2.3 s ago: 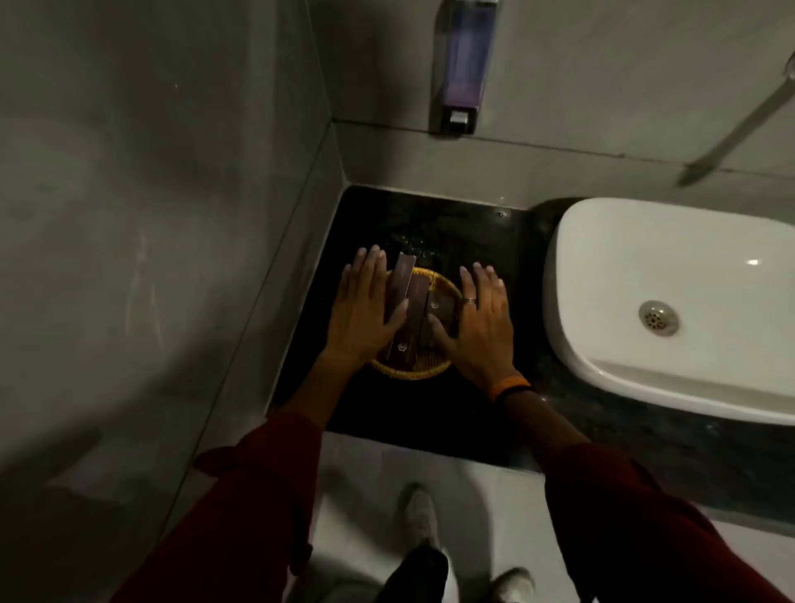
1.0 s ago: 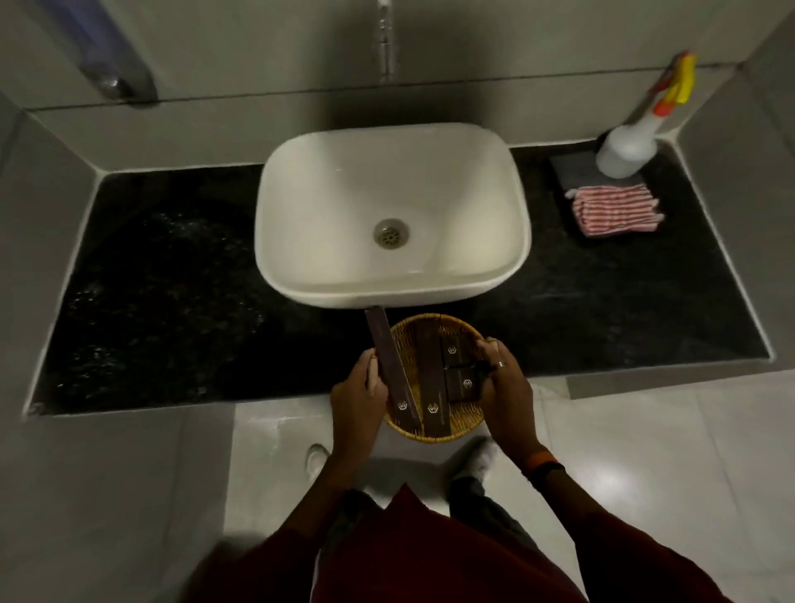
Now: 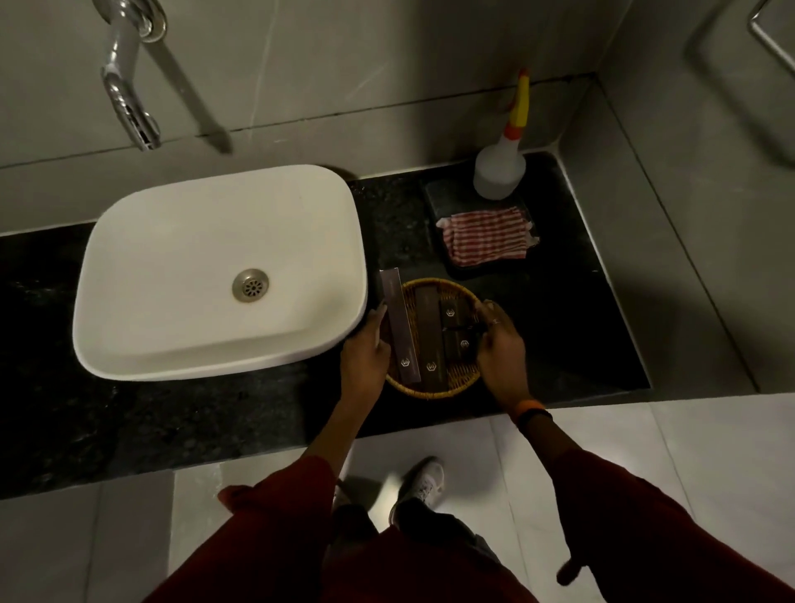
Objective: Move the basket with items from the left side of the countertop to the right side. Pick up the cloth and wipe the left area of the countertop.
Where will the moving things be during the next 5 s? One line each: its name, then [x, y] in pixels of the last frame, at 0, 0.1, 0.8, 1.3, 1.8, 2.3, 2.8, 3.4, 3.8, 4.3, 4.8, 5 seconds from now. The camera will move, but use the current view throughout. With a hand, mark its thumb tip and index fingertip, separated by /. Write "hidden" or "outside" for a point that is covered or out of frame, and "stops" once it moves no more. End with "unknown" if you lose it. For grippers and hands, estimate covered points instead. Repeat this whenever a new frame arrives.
red and white checked cloth: [487, 236] [487, 236] [485, 238] [479, 226] [224, 281] [7, 428] [79, 424] [114, 371] [85, 314] [16, 305] [57, 312] [34, 321]
left hand: [379, 343]/[381, 303] [386, 341]/[381, 303] [464, 244]/[451, 237] [456, 206]/[439, 194] [168, 315]/[148, 280] outside [1, 412]/[12, 391] [26, 418]/[23, 386] [24, 418]/[21, 386] [6, 412]/outside [56, 316]/[40, 283] [36, 316]/[6, 294]
right hand: [482, 337]/[478, 306] [480, 335]/[480, 305] [510, 245]/[524, 217] [521, 209]/[521, 191] [245, 285]/[222, 261] [7, 403]/outside [30, 443]/[74, 410] [51, 384]/[87, 347] [22, 338]/[44, 304] outside/[4, 314] [23, 408]/[67, 353] [24, 408]/[68, 353]

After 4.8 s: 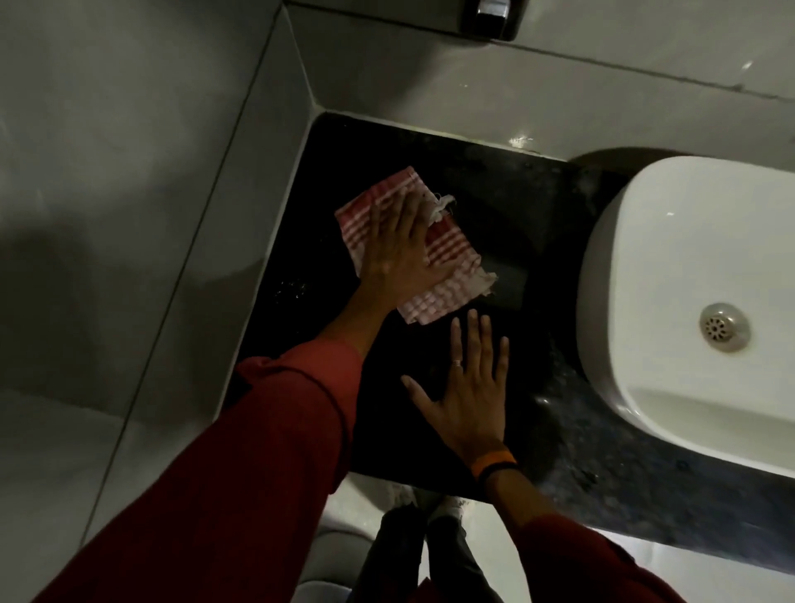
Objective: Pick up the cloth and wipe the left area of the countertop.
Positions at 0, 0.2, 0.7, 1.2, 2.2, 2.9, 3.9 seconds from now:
red and white checked cloth: [414, 246] [391, 249] [321, 333] [316, 389] [431, 469] [453, 369] [436, 217]
left hand: [453, 265]/[421, 206] [436, 258]/[387, 208] [361, 319]/[287, 303] [283, 362]/[241, 374] [319, 344]/[330, 333] [431, 387]/[440, 348] [424, 270]/[412, 232]
right hand: [408, 372]/[463, 320] [410, 373]/[464, 320] [410, 377]/[462, 322] [355, 392]/[388, 351] [428, 508]/[399, 492] [434, 397]/[445, 350] [436, 282]/[457, 237]

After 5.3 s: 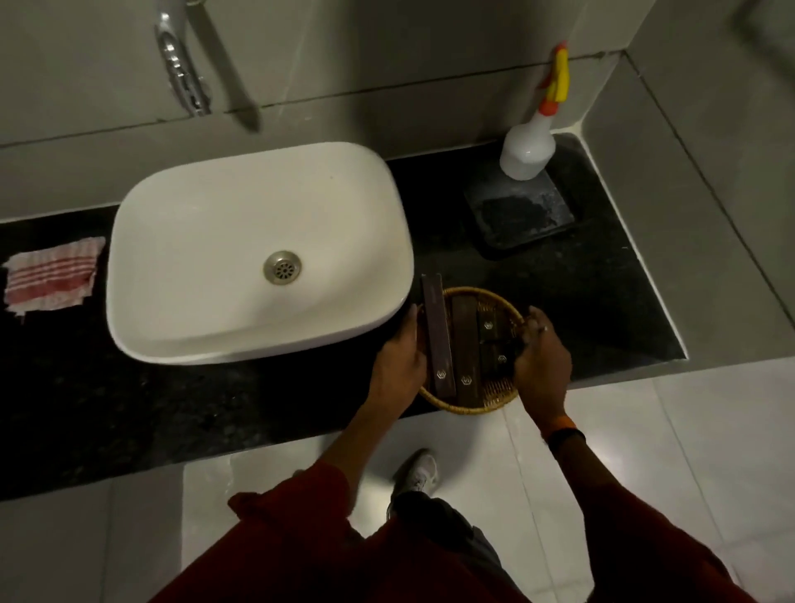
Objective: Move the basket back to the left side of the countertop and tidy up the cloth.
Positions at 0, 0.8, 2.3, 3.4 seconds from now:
round wicker basket with brown boxes: [470, 349] [40, 437] outside hidden
red and white checked cloth: [53, 276] [53, 276] [42, 243] [519, 211]
left hand: [415, 344]/[408, 300] [1, 439]/[3, 405] [8, 241]/[20, 235] [502, 224]/[491, 205]
right hand: [522, 337]/[531, 313] [126, 398]/[133, 366] [44, 227]/[51, 234] [550, 221]/[552, 204]

